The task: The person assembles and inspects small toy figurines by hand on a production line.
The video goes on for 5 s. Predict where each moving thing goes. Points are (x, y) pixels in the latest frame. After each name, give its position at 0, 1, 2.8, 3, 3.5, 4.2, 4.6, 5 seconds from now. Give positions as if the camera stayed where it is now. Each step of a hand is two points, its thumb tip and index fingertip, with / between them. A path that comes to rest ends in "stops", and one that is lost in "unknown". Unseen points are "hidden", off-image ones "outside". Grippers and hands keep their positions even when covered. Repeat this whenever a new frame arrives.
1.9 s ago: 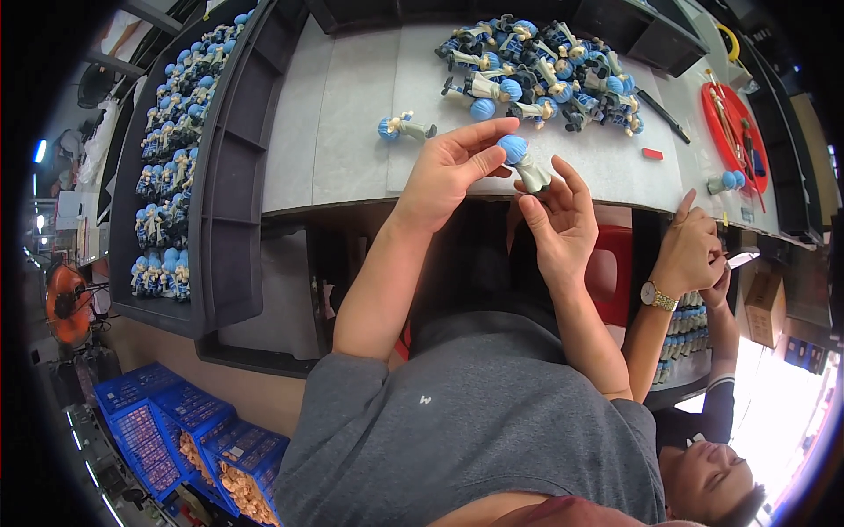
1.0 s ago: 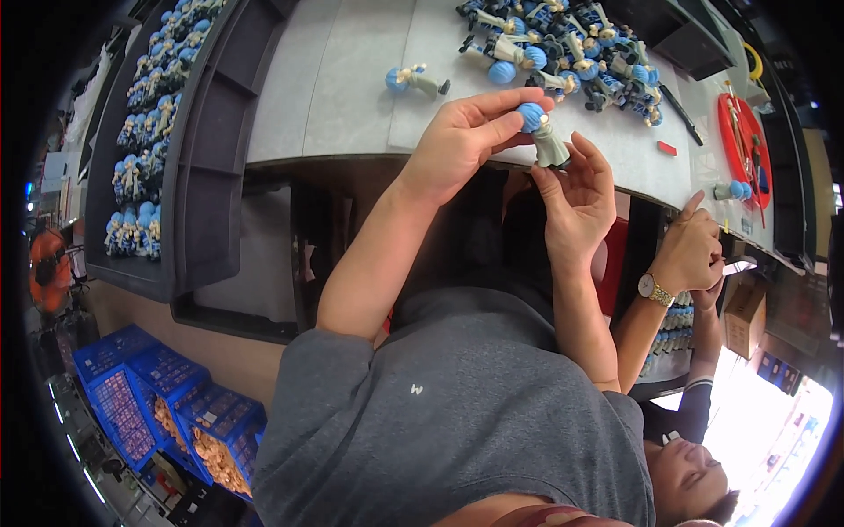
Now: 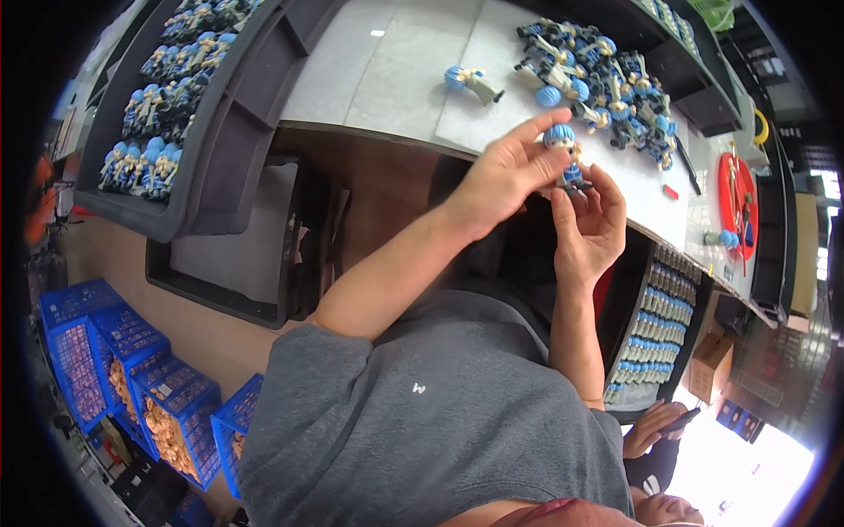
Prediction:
blue-haired toy figurine: (567, 158) (444, 91) (629, 163) (629, 163) (631, 163) (629, 167) (630, 164) (624, 162)
blue-haired toy figurine: (472, 83) (491, 92) (649, 172) (648, 172) (648, 170) (649, 173) (655, 176) (645, 174)
left hand: (559, 153)/(570, 118) (422, 86)/(430, 58) (632, 172)/(641, 148) (632, 173)/(641, 149) (636, 174)/(642, 150) (633, 181)/(643, 154) (635, 178)/(645, 148) (630, 171)/(638, 147)
right hand: (558, 194)/(597, 167) (498, 112)/(503, 86) (643, 183)/(655, 174) (641, 184)/(655, 175) (637, 181)/(654, 170) (640, 182)/(654, 171) (645, 183)/(659, 173) (638, 184)/(655, 174)

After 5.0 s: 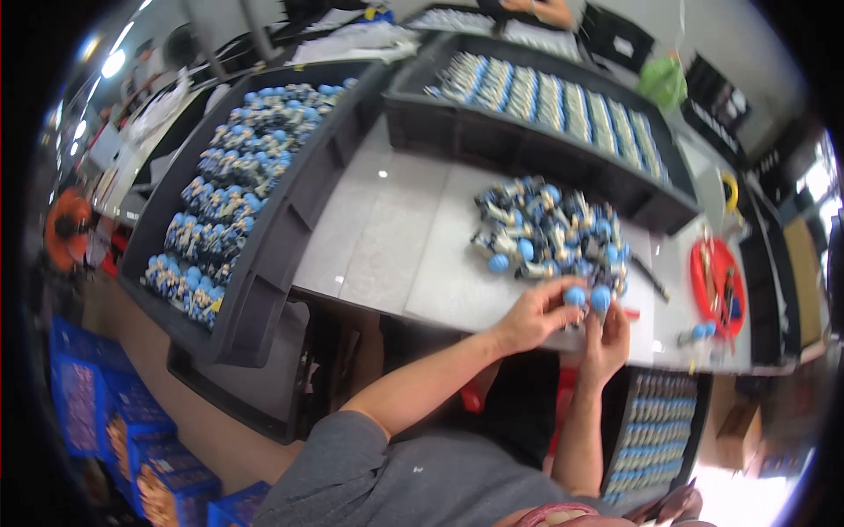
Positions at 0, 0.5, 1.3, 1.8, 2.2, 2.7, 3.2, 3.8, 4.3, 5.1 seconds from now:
blue-haired toy figurine: (600, 306) (624, 363) (627, 480) (627, 493) (625, 498) hidden hidden hidden hidden hidden
left hand: (578, 311)/(587, 285) (565, 299)/(575, 276) unknown
right hand: (595, 316)/(612, 301) (617, 371)/(640, 361) (619, 482)/(636, 476) (623, 496)/(636, 495) (621, 500)/(634, 500) (622, 492)/(628, 492) (581, 367)/(603, 350) (561, 332)/(588, 316) stops

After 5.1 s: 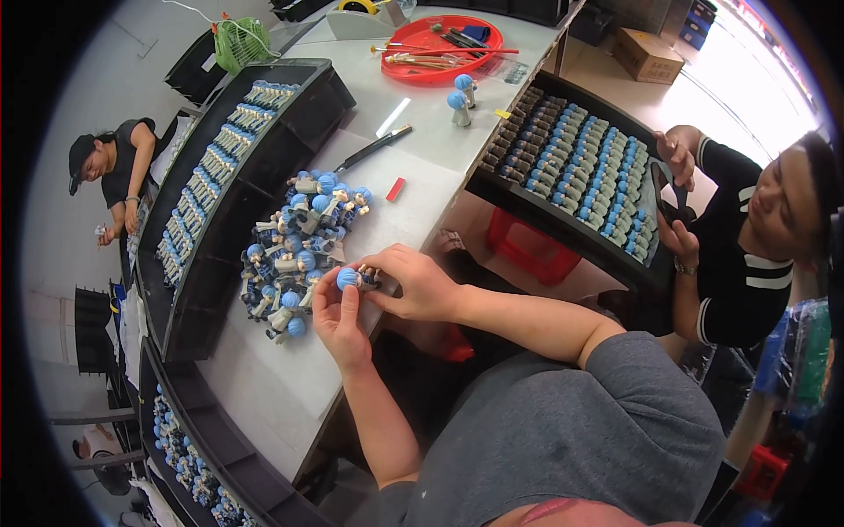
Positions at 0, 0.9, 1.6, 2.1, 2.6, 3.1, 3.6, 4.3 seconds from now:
blue-haired toy figurine: (359, 279) (364, 267) (424, 164) (424, 139) (403, 151) (400, 160) (415, 163) (405, 168)
left hand: (348, 287)/(336, 268) (352, 291)/(340, 275) (366, 283)/(355, 269) (378, 290)/(375, 282) (383, 310)/(379, 302) (372, 317)/(369, 308) (362, 322)/(357, 312) (335, 315)/(328, 306)
right hand: (374, 296)/(363, 267) (371, 289)/(362, 252) (419, 178)/(421, 153) (419, 154)/(427, 140) (402, 165)/(411, 147) (395, 168)/(404, 151) (410, 169)/(416, 157) (334, 250)/(309, 240)

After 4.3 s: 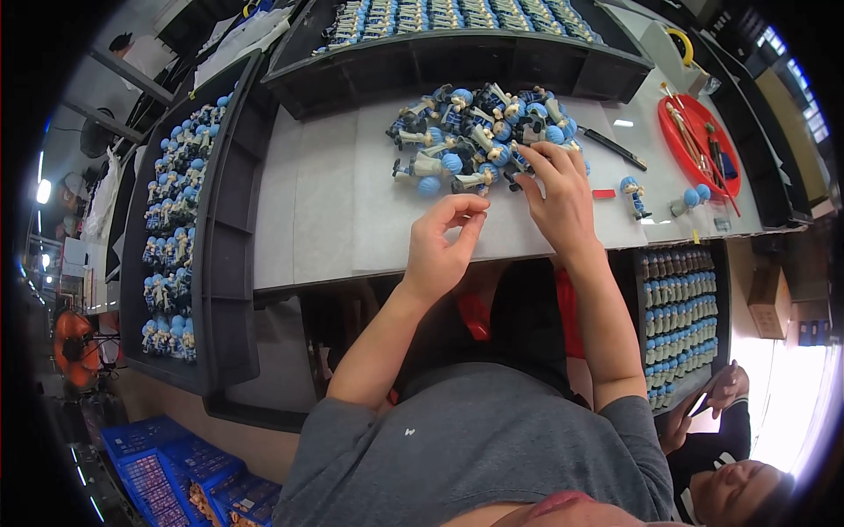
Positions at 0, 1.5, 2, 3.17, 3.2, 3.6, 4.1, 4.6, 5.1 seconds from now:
blue-haired toy figurine: (522, 158) (503, 215) (507, 214) (516, 217) (516, 218) (517, 217) (518, 220) (518, 221) (511, 216)
left hand: (479, 217)/(482, 206) (486, 195)/(498, 179) (480, 192)/(499, 179) (495, 210)/(506, 183) (496, 210)/(506, 183) (497, 211)/(508, 186) (499, 213)/(508, 190) (507, 218)/(516, 191) (504, 214)/(510, 186)
right hand: (529, 176)/(527, 148) (527, 234)/(525, 214) (524, 239)/(533, 211) (543, 241)/(552, 215) (541, 243)/(549, 216) (532, 243)/(542, 214) (534, 242)/(539, 218) (527, 250)/(532, 229) (604, 208)/(598, 192)

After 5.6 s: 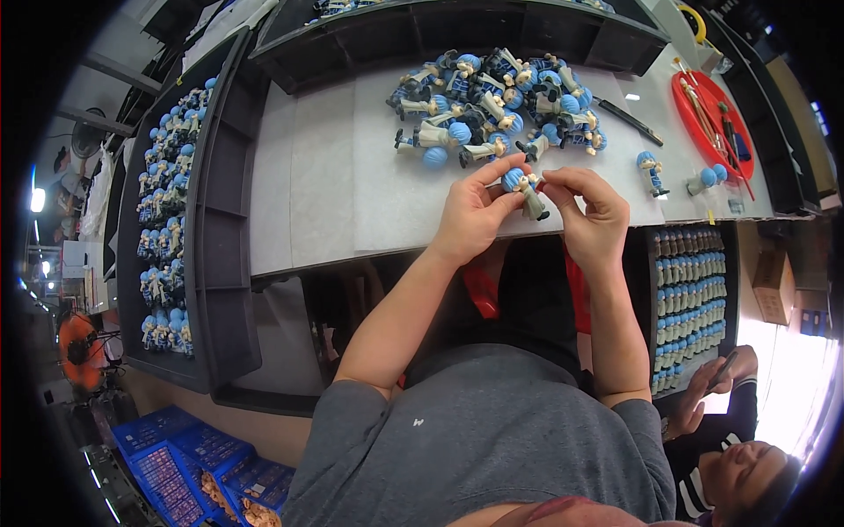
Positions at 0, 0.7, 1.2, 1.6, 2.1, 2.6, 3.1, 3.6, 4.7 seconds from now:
blue-haired toy figurine: (653, 173) (653, 173) (653, 173) (653, 173) (653, 173) (653, 173) (653, 173) (606, 179) (567, 183)
blue-haired toy figurine: (526, 192) (528, 190) (531, 193) (534, 194) (525, 191) (518, 196) (522, 192) (543, 196) (546, 205)
small red eraser block: (539, 183) hidden hidden (552, 187) (565, 189) (560, 194) stops
left hand: (522, 197)/(526, 158) (523, 194)/(530, 165) (525, 192)/(529, 164) (523, 196)/(528, 169) (518, 195)/(516, 167) (511, 198)/(501, 174) (510, 196)/(514, 161) (538, 195)/(542, 157) (553, 215)/(547, 168)
right hand: (550, 188)/(548, 175) (546, 188)/(547, 180) (549, 192)/(554, 186) (556, 195)/(558, 190) (572, 188)/(575, 184) (542, 219)/(555, 186) (638, 186)/(652, 167) (606, 193)/(623, 162) (548, 231)/(574, 187)

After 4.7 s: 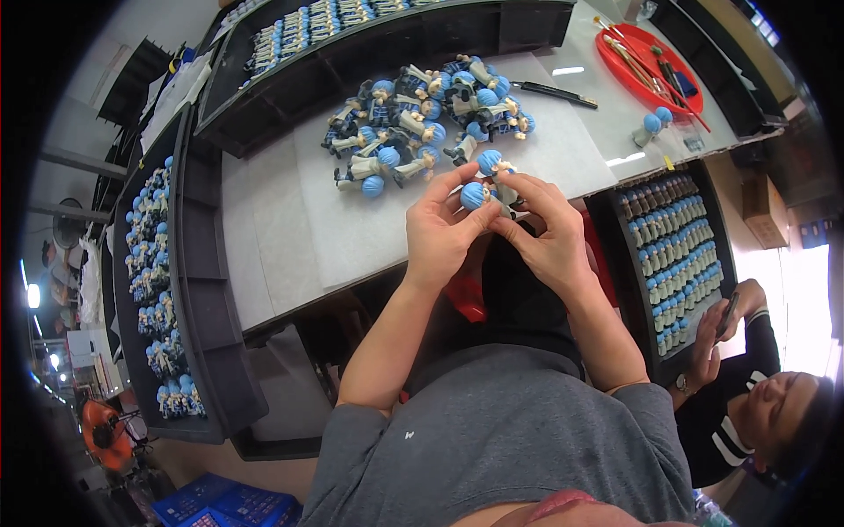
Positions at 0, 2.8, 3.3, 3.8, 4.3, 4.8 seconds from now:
blue-haired toy figurine: (500, 174) (567, 127) (565, 128) (592, 119) (607, 129) (610, 130)
blue-haired toy figurine: (485, 200) (546, 140) (543, 138) (571, 128) (593, 135) (597, 136)
right hand: (494, 225)/(507, 175) (548, 153)/(560, 146) (544, 155)/(555, 146) (581, 145)/(594, 138) (598, 147)/(619, 123) (503, 127)/(484, 104)

